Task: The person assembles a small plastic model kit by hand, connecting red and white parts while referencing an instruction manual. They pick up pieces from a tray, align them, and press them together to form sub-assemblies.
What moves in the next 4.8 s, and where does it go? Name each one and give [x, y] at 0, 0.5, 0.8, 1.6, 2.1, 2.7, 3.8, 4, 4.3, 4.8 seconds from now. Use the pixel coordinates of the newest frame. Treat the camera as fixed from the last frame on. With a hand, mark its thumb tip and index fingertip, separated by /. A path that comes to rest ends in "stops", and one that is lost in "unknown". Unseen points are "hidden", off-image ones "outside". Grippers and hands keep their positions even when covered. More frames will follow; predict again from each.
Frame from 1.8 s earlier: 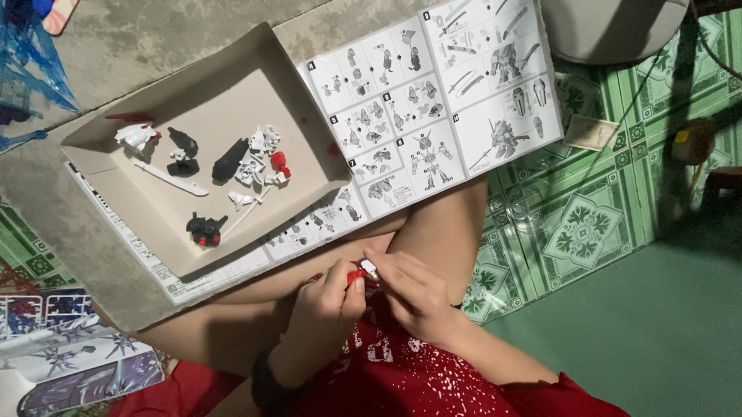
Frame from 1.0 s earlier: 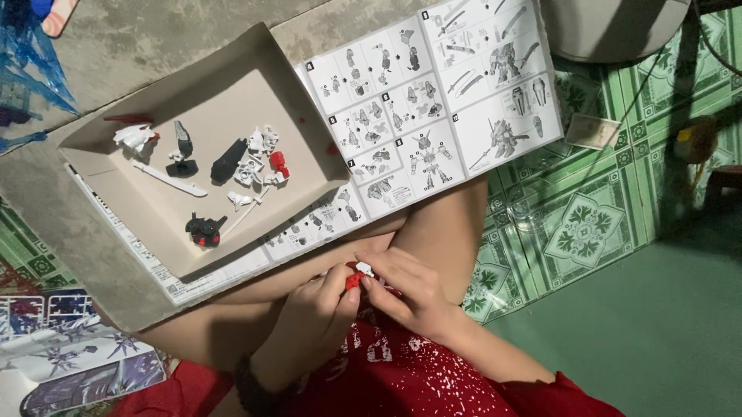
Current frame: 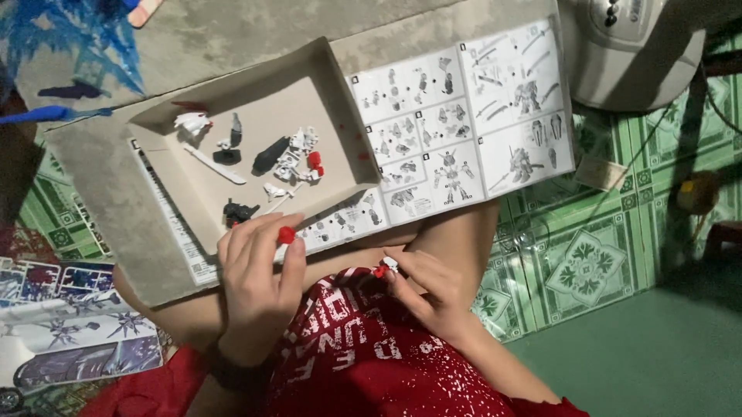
small white model part: [390, 263] [385, 255] [375, 259] [376, 275] [380, 272] [380, 263] [370, 280] [374, 279] stops
small red armor cap: [285, 235] [332, 267] [348, 289] [354, 297] [286, 227] [295, 176] stops
small red jointed model part: [380, 271] [375, 267] [366, 269] [367, 286] [370, 285] [367, 269] [357, 288] [360, 285] stops
left hand: [298, 242]/[299, 222] [342, 270]/[334, 261] [358, 293]/[354, 280] [356, 306]/[358, 292] [290, 235]/[287, 204] [322, 264]/[324, 237] [355, 300]/[354, 302] [358, 297]/[353, 286] [362, 293]/[357, 283] [357, 298]/[357, 291]
right hand: [388, 277]/[386, 248] [380, 273]/[374, 244] [374, 276]/[366, 246] [378, 293]/[367, 259] [378, 289]/[374, 257] [379, 278]/[372, 254] [370, 293]/[359, 274] [373, 288]/[363, 283] [375, 291]/[367, 285] [374, 294]/[369, 290]

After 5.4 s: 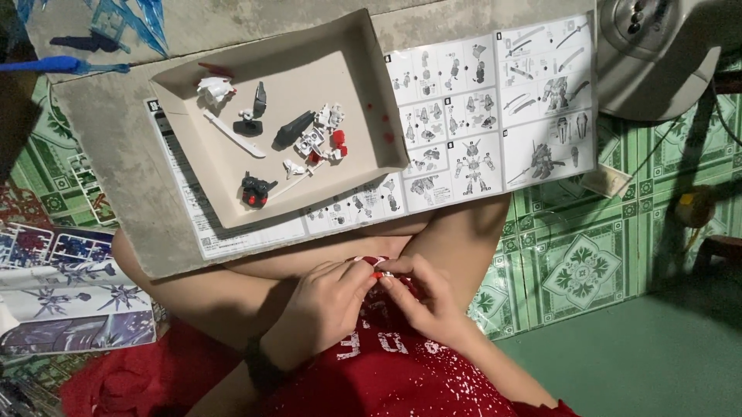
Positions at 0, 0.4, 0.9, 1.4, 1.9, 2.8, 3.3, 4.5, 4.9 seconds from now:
small white model part: [387, 275] [382, 269] [376, 262] [377, 256] [376, 256] [379, 256] [410, 223] [363, 150] [363, 150]
small red jointed model part: [378, 275] [372, 267] [371, 265] [369, 263] [369, 264] [379, 265] [371, 251] [360, 252] [357, 250]
left hand: [370, 283]/[368, 278] [360, 280]/[362, 273] [364, 273]/[363, 269] [367, 276]/[366, 259] [364, 272]/[364, 262] [374, 268]/[381, 264] [371, 263]/[376, 265] [363, 267]/[367, 252] [355, 269]/[342, 224]
right hand: [385, 284]/[380, 269] [380, 277]/[373, 263] [377, 272]/[368, 256] [383, 266]/[371, 248] [381, 265]/[373, 248] [383, 268]/[382, 244] [419, 233]/[421, 209] [373, 255]/[366, 247] [363, 257]/[364, 249]

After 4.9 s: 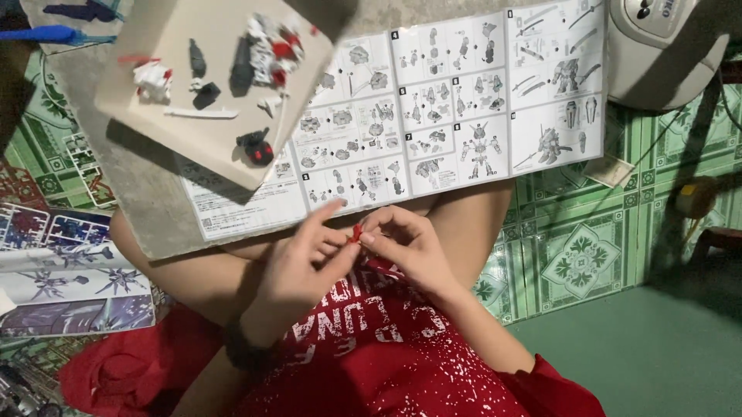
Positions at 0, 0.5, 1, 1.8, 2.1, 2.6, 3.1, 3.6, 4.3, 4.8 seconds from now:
shallow cardboard parts tray: [220, 67] [197, 60] [279, 87] [298, 90] [294, 82] stops
small red armor cap: [278, 78] [278, 78] [278, 78] [278, 78] [278, 78] [278, 78] [278, 78] [324, 126] [385, 192] [366, 237]
small red jointed model part: [356, 233] [408, 208] [430, 179] [407, 200] [386, 224] [386, 202] [300, 205] [261, 164] [269, 198] [320, 215]
left hand: [354, 250]/[341, 206] [276, 149]/[275, 141] [260, 193]/[275, 183] [318, 175]/[317, 167] [294, 127]/[297, 112] [312, 169]/[324, 151] [302, 224]/[303, 202] [247, 160]/[254, 143] [265, 203]/[270, 188] [312, 224]/[315, 200]
right hand: [362, 240]/[363, 232] [418, 205]/[419, 199] [437, 177]/[441, 173] [407, 203]/[411, 202] [394, 230]/[393, 227] [391, 206]/[391, 200] [355, 217]/[352, 209] [332, 143]/[324, 141] [399, 199]/[396, 192] [377, 230]/[360, 233]

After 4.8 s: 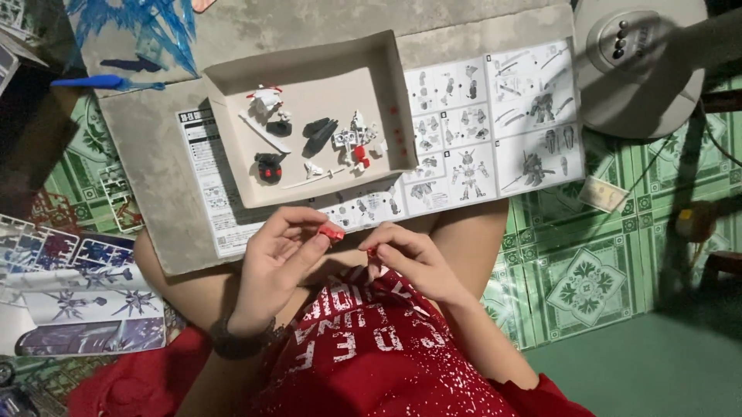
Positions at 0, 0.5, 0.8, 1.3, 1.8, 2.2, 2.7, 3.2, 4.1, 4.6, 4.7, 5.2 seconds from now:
small red armor cap: [372, 251] [374, 253] [388, 253] [384, 258] [377, 263] [384, 263] [381, 262] [378, 266] [381, 265] [384, 261] stops
small red jointed model part: [330, 232] [359, 250] [371, 252] [370, 259] [365, 263] [371, 263] [366, 262] [361, 260] [363, 259] [365, 257] stops
left hand: [323, 240]/[326, 219] [360, 262]/[361, 240] [373, 263]/[367, 246] [374, 270]/[373, 251] [369, 263]/[370, 255] [372, 274]/[376, 248] [371, 276]/[371, 252] [369, 268]/[365, 262] [369, 266]/[367, 265] [368, 264]/[368, 256] [372, 266]/[368, 256] [377, 270]/[376, 262]
right hand: [382, 247]/[366, 251] [385, 257]/[379, 242] [386, 266]/[383, 243] [382, 274]/[385, 257] [373, 271]/[377, 262] [386, 275]/[389, 263] [382, 278]/[378, 257] [379, 278]/[371, 267] [384, 277]/[380, 260] [392, 270]/[380, 256] [395, 268]/[383, 253] [392, 262]/[380, 257]

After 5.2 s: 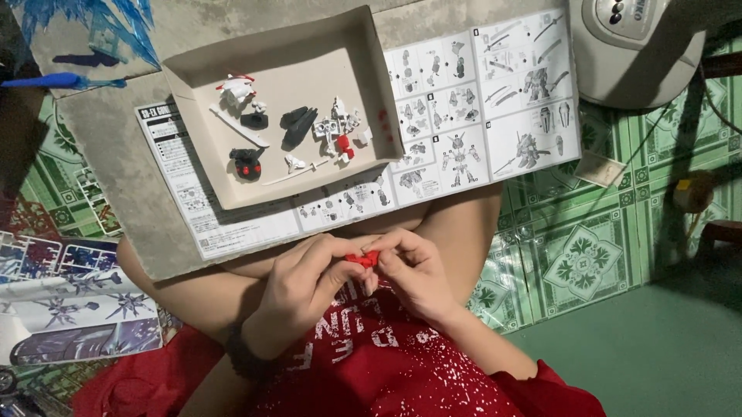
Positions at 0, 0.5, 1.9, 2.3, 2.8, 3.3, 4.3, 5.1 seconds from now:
small red armor cap: [371, 257] [375, 258] [376, 280] [383, 287] [379, 284] [380, 288] [360, 286] [370, 234]
small red jointed model part: [356, 258] [359, 267] [362, 281] [366, 287] [365, 285] [370, 291] [349, 285] [361, 228]
left hand: [365, 270]/[364, 262] [362, 277]/[363, 259] [357, 301]/[361, 287] [363, 303]/[366, 295] [359, 299]/[364, 288] [367, 300]/[366, 284] [346, 290]/[353, 278] [319, 238]/[329, 207]
right hand: [383, 258]/[370, 253] [386, 263]/[375, 251] [382, 293]/[383, 282] [381, 299]/[385, 277] [382, 294]/[383, 281] [382, 296]/[384, 282] [369, 297]/[370, 287] [371, 243]/[373, 226]

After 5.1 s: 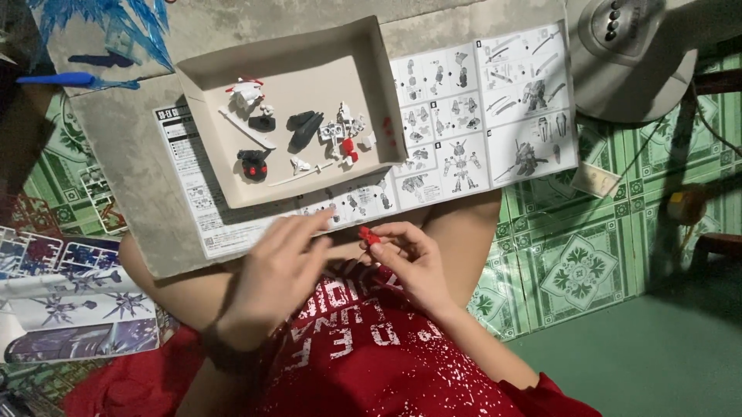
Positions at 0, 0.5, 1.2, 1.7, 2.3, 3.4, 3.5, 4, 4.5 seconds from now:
small red armor cap: [372, 239] [366, 262] [368, 262] [356, 262] [358, 255] [376, 244] stops
small red jointed model part: [364, 233] [359, 252] [360, 253] [346, 259] [345, 255] [309, 215] [311, 215] [303, 223] [305, 213]
left hand: [323, 241]/[334, 211] [355, 258]/[368, 247] [358, 256]/[369, 248] [349, 270]/[350, 256] [344, 262]/[354, 248] [305, 220]/[309, 210] [306, 221]/[310, 211] [299, 225]/[303, 214] [304, 217]/[307, 204]
right hand: [373, 247]/[375, 231] [367, 270]/[368, 255] [368, 268]/[371, 254] [360, 266]/[359, 255] [366, 260]/[365, 248] [379, 250]/[379, 212] [377, 248]/[376, 215] [380, 246]/[377, 223] [379, 250]/[374, 238]

